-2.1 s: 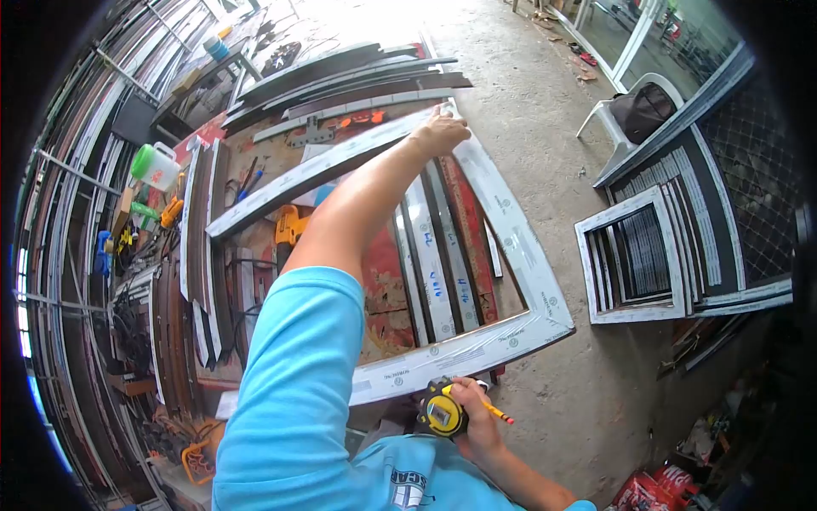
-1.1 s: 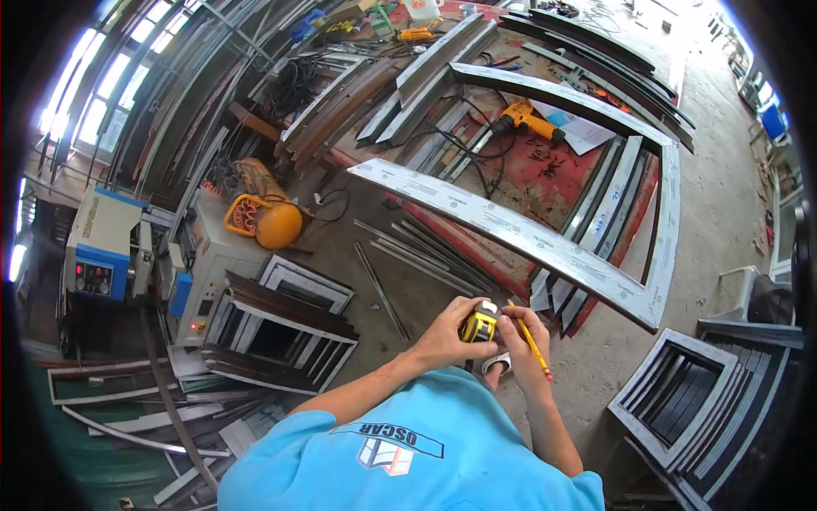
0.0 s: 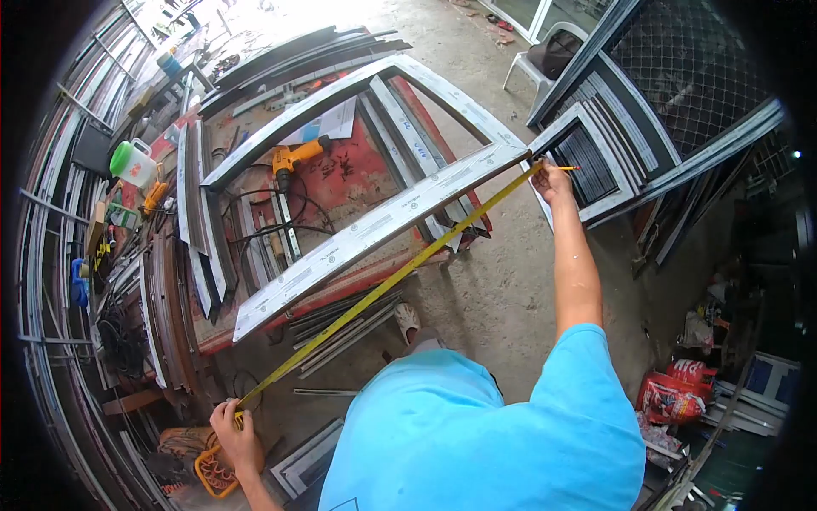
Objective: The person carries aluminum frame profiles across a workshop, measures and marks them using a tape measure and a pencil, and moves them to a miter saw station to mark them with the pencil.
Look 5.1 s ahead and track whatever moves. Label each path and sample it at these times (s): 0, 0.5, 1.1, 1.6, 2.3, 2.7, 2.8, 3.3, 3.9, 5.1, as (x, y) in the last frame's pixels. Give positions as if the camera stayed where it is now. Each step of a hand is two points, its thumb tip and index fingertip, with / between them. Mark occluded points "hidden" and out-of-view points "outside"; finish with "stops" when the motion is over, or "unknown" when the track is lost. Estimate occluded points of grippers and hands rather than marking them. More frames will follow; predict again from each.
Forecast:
yellow and black tape measure: (237, 415) (221, 389) (203, 382) (203, 374) (218, 370) (223, 365) stops
yellow pencil: (562, 169) (555, 166) (556, 164) (557, 169) (563, 169) (467, 176) (415, 200) (310, 274) (278, 284) (292, 301)
left hand: (247, 416)/(237, 404) (233, 396)/(226, 386) (216, 384)/(211, 374) (215, 375)/(210, 365) (217, 366)/(215, 359) (228, 356)/(227, 355) stops
right hand: (544, 157)/(540, 159) (535, 153)/(530, 157) (536, 154)/(529, 159) (535, 154)/(524, 155) (542, 159)/(534, 160) (442, 164)/(442, 153) (383, 192)/(381, 182) (286, 290)/(289, 290) (264, 310)/(272, 304) (271, 315)/(277, 314)

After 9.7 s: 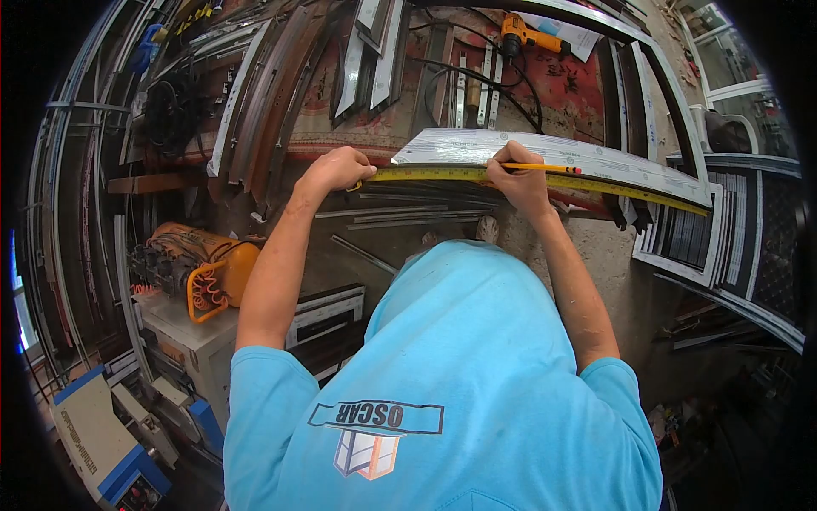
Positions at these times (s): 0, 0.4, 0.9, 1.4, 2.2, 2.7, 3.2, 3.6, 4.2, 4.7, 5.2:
yellow and black tape measure: (354, 181) (354, 181) (355, 181) (354, 181) (354, 181) (354, 181) (353, 181) (353, 178) (361, 211) (372, 241) (371, 239)

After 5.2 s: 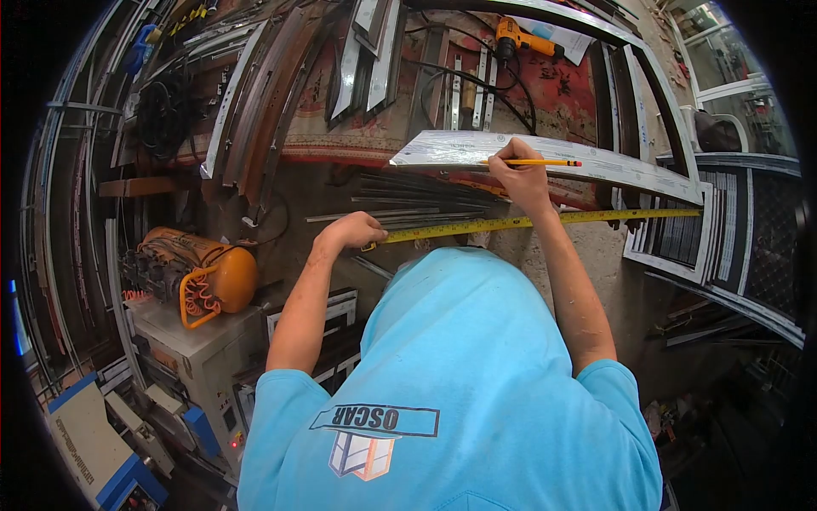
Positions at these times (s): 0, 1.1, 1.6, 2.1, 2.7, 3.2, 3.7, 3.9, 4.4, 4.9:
three-sided aluminum frame with white film: (677, 118) (677, 118) (677, 118) (677, 118) (677, 118) (683, 119) (650, 166) (647, 188) (603, 407) (622, 434)
yellow and black tape measure: (368, 241) (388, 249) (417, 217) (486, 198) hidden hidden (549, 160) (549, 160) (549, 160) hidden
yellow pencil: (534, 162) (575, 236) (589, 243) (579, 179) (571, 147) (571, 147) (571, 147) (571, 147) (571, 147) hidden
left hand: (384, 236)/(379, 233) (407, 246)/(406, 230) (437, 210)/(417, 180) (503, 196)/(491, 199) (529, 181)/(523, 172) (533, 169)/(528, 159) (630, 253)/(652, 215) (627, 252)/(642, 223) (646, 257)/(652, 235) (633, 372)/(629, 364)
right hand: (493, 158)/(502, 164) (557, 213)/(558, 203) (544, 229)/(531, 220) (561, 178)/(566, 171) (606, 192)/(609, 168) (604, 171)/(605, 127) (766, 128)/(755, 112) unknown

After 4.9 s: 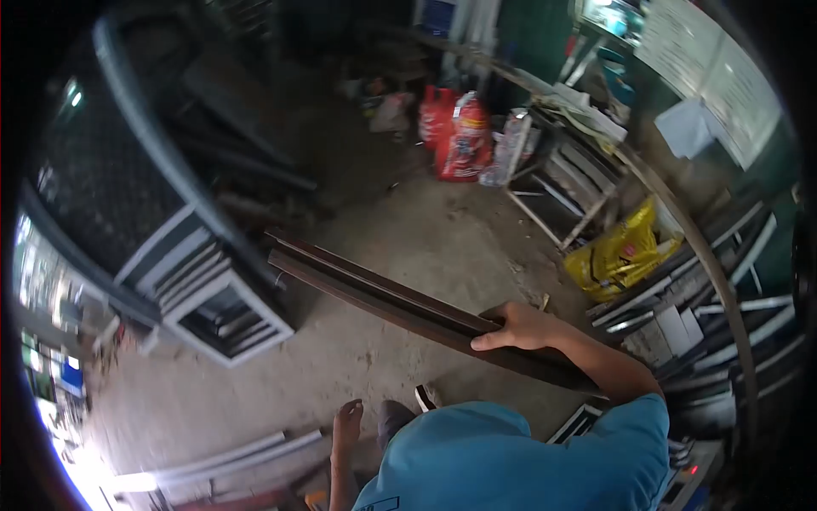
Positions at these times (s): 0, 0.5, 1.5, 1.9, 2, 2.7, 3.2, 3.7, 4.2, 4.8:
three-sided aluminum frame with white film: (428, 317) (447, 126) (469, 55) (469, 68) (470, 74) (460, 80) (455, 67) (458, 66) (457, 70) (448, 80)
left hand: (360, 406)/(359, 402) (421, 219)/(404, 222) (499, 21)/(498, 10) (525, 57)/(532, 49) (528, 62)/(535, 55) (526, 69)/(536, 64) (520, 72)/(527, 68) (524, 73)/(535, 70) stops
right hand: (476, 346)/(480, 332) (497, 141)/(498, 157) (594, 153)/(588, 162) (540, 168)/(532, 180) (533, 165)/(525, 178) (517, 154)/(509, 166) (511, 154)/(498, 163) (511, 155)/(499, 163) (509, 157)/(505, 160) (504, 169)/(501, 171)

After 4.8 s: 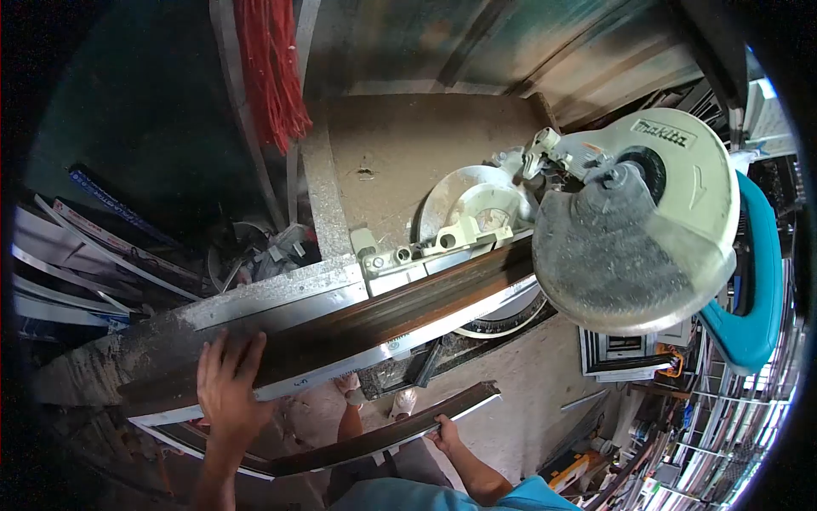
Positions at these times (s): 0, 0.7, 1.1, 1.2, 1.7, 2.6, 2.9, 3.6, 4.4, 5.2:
three-sided aluminum frame with white film: (192, 441) (195, 436) (191, 442) (189, 444) (196, 457) (233, 490) (238, 500) (317, 497) (426, 508) (405, 441)
left hand: (267, 387)/(259, 337) (256, 390)/(258, 342) (259, 388)/(260, 338) (259, 387)/(261, 336) (260, 392)/(262, 340) (266, 400)/(269, 360) (278, 405)/(270, 363) (313, 440)/(303, 416) (400, 483)/(417, 472) (400, 446)/(383, 422)
right hand: (435, 417)/(430, 415) (422, 396)/(419, 396) (427, 407)/(427, 408) (432, 416)/(430, 417) (432, 412)/(429, 415) (449, 431)/(446, 429) (466, 436)/(462, 433) (485, 456)/(482, 454) (580, 445)/(575, 430) (390, 455)/(414, 429)

